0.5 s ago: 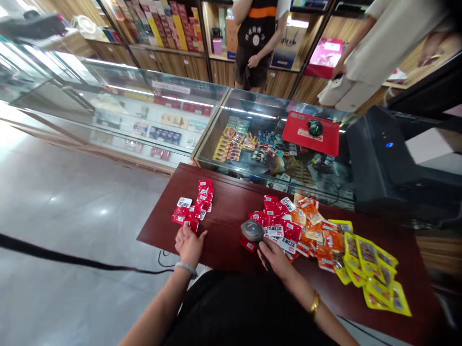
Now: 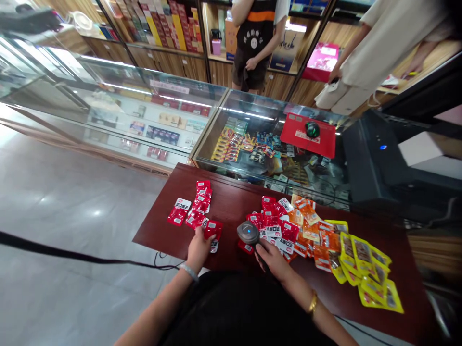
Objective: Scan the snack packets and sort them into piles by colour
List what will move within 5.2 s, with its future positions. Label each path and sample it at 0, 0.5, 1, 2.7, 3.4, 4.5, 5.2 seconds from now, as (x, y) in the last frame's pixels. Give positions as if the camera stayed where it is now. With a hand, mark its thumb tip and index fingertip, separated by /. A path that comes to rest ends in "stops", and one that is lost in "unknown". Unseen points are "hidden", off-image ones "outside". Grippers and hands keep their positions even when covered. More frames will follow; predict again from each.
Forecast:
handheld barcode scanner: (249, 234) (257, 234) (250, 233) (260, 232) (239, 229) (250, 229) (246, 230)
red snack packet: (213, 235) (247, 236) hidden hidden hidden hidden hidden
red snack packet: (201, 206) (201, 206) (201, 206) hidden (256, 200) hidden hidden
red snack packet: (179, 211) (179, 211) (179, 211) (179, 211) (181, 205) (238, 204) (260, 198)
red snack packet: (196, 220) (196, 220) (196, 220) (196, 220) (196, 220) (196, 220) (205, 210)
left hand: (213, 235)/(206, 229) (244, 232)/(244, 225) (219, 217)/(219, 213) unknown
right hand: (255, 244)/(254, 251) (263, 245)/(258, 247) (256, 244)/(254, 251) (266, 241)/(263, 248) (244, 237)/(245, 244) (254, 239)/(253, 246) (253, 240)/(252, 247)

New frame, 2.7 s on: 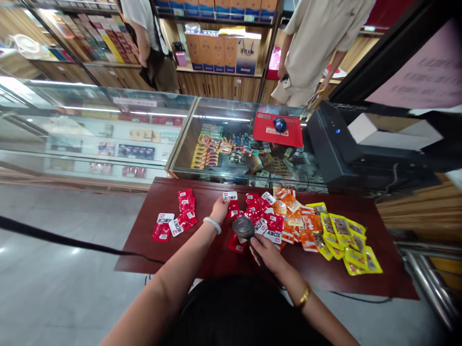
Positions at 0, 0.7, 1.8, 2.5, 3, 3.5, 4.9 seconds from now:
handheld barcode scanner: (244, 230) (223, 232) (233, 229) (231, 231) (231, 231) (244, 226) (240, 226)
red snack packet: (162, 227) (163, 221) (221, 207) (241, 197) stops
red snack packet: (182, 223) (182, 223) (182, 223) (186, 220) (204, 227) hidden hidden
red snack packet: (187, 207) (187, 207) (187, 207) (187, 207) (187, 207) (187, 207) (215, 219)
right hand: (250, 237)/(250, 245) (229, 238)/(232, 245) (238, 237)/(239, 245) (238, 239)/(239, 246) (237, 240)/(238, 245) (249, 235)/(249, 242) (245, 234)/(245, 241)

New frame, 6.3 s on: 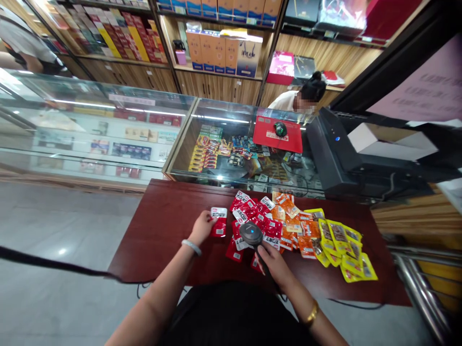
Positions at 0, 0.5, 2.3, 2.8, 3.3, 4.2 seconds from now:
handheld barcode scanner: (251, 235) (264, 242) (251, 249) (247, 253) (273, 250) (300, 252)
red snack packet: (219, 222) (255, 214) hidden hidden hidden hidden
left hand: (215, 219)/(212, 216) (246, 214)/(241, 211) unknown
right hand: (257, 245)/(254, 249) (271, 253)/(268, 260) (259, 263)/(256, 264) (250, 266)/(248, 267) (283, 264)/(279, 269) (313, 266)/(300, 267)

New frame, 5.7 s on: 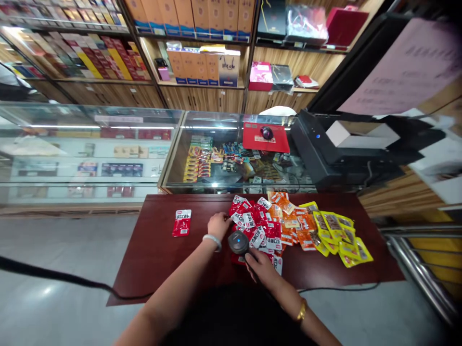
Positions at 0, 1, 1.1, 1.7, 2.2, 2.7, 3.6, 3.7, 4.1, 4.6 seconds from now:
handheld barcode scanner: (240, 244) (217, 246) (219, 249) (250, 247) (254, 244) (238, 238) (232, 245) (239, 241) (248, 240) (221, 248)
red snack packet: (237, 220) (183, 250) (174, 252) (178, 256) stops
red snack packet: hidden hidden hidden (242, 220) (241, 225) (225, 236) (182, 236) stops
red snack packet: hidden hidden hidden hidden hidden hidden hidden hidden (235, 232) (222, 229)
left hand: (231, 219)/(227, 218) (193, 247)/(188, 255) (185, 248)/(180, 257) (244, 224)/(241, 215) (238, 223)/(237, 220) (220, 236)/(216, 242) (205, 243)/(203, 241) (223, 239)/(222, 238) (234, 226)/(234, 229) unknown
right hand: (245, 253)/(242, 257) (224, 256)/(225, 259) (226, 258)/(226, 262) (256, 259)/(252, 262) (260, 255)/(258, 260) (242, 248)/(242, 255) (238, 254)/(236, 258) (244, 251)/(242, 255) (254, 251)/(252, 256) (229, 257)/(229, 263)

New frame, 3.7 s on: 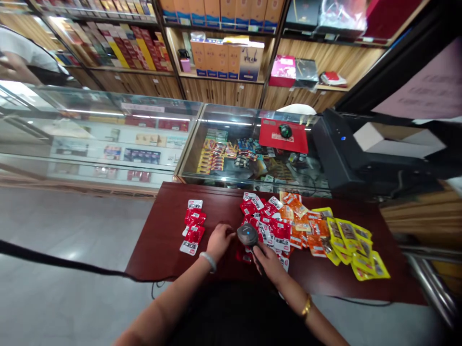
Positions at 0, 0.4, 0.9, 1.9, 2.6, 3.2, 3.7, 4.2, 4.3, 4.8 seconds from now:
handheld barcode scanner: (248, 235) (257, 236) (230, 240) (256, 237) (231, 241) (257, 239) (250, 240) (235, 243) (236, 242) (252, 240)
red snack packet: hidden (248, 226) (236, 221) (209, 210) (209, 210) (209, 210) (209, 210) hidden hidden hidden
red snack packet: hidden hidden hidden (242, 233) (198, 216) (197, 209) (197, 209) hidden hidden hidden
red snack packet: hidden hidden hidden hidden hidden (250, 218) (232, 217) (217, 218) (208, 216) (204, 210)
left hand: (231, 232)/(231, 230) (243, 220)/(242, 223) unknown
right hand: (253, 246)/(250, 250) (263, 247)/(260, 252) (238, 249)/(237, 255) (261, 248)/(259, 255) (239, 251)/(239, 256) (262, 250)/(258, 254) (257, 249)/(253, 254) (242, 252)/(241, 257) (243, 252)/(242, 257) (258, 249)/(253, 253)

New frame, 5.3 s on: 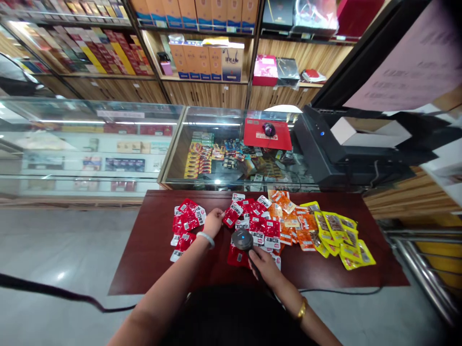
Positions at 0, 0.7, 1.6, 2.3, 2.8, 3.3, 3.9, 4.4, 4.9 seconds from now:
handheld barcode scanner: (243, 241) (226, 249) (243, 237) (244, 241) (232, 252) (245, 243) (250, 237) (245, 241) (232, 249)
red snack packet: (232, 214) (211, 225) stops
red snack packet: hidden hidden (230, 234) (231, 232) (214, 227) (192, 222) (192, 222) (192, 222) hidden
red snack packet: hidden hidden hidden hidden hidden hidden (242, 228) (226, 226) (197, 222)
left hand: (224, 214)/(224, 216) (185, 230)/(182, 230) (221, 228)/(222, 229) (228, 235)/(224, 231) (211, 229)/(207, 225) (230, 229)/(229, 228) (240, 229)/(236, 225) (220, 223)/(222, 224) (193, 222)/(192, 222)
right hand: (248, 250)/(246, 255) (232, 257)/(232, 263) (248, 248)/(248, 254) (249, 252)/(248, 257) (238, 261)/(237, 266) (250, 253)/(249, 258) (255, 248)/(254, 255) (250, 251)/(250, 257) (239, 258)/(239, 264)

